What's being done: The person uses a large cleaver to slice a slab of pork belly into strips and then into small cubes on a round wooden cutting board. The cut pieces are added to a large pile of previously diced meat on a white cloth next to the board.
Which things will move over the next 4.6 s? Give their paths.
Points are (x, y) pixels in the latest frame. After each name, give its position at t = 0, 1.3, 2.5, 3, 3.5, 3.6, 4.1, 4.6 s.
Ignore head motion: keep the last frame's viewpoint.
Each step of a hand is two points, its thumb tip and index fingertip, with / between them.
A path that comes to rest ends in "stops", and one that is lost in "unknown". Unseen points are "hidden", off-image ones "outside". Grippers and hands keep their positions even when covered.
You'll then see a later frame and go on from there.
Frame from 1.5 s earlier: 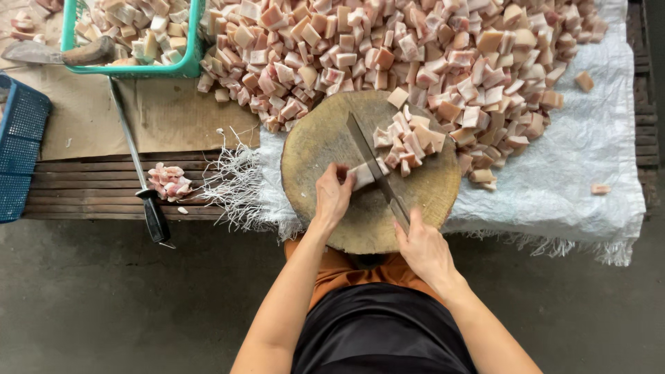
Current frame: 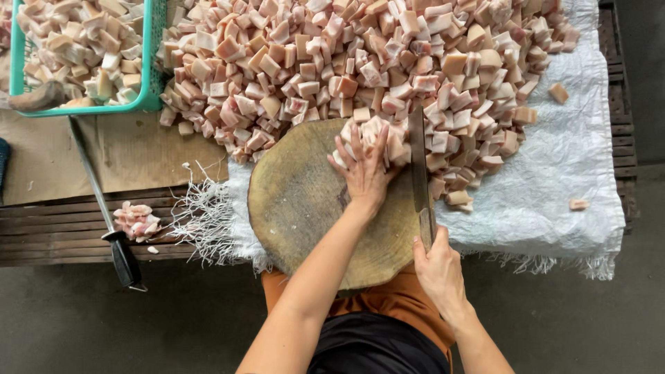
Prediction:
large steel cleaver: (421, 177) (422, 166) (423, 166) (420, 165) (414, 163) (401, 164) (372, 157) (368, 158)
small bunch of diced pork cubes: (371, 140) (369, 55) hidden hidden hidden hidden hidden hidden
left hand: (403, 168)/(384, 128) (390, 92)/(389, 76) (405, 59)/(399, 19) (329, 77)/(329, 71) (319, 70)/(302, 2) (320, 109)/(314, 56) (297, 127)/(290, 89) (267, 209)/(262, 196)
right hand: (417, 237)/(430, 231) (419, 229)/(430, 220) (419, 227)/(431, 219) (420, 228)/(429, 219) (417, 224)/(425, 220) (409, 221)/(417, 220) (384, 208)/(398, 201) (381, 212)/(393, 203)

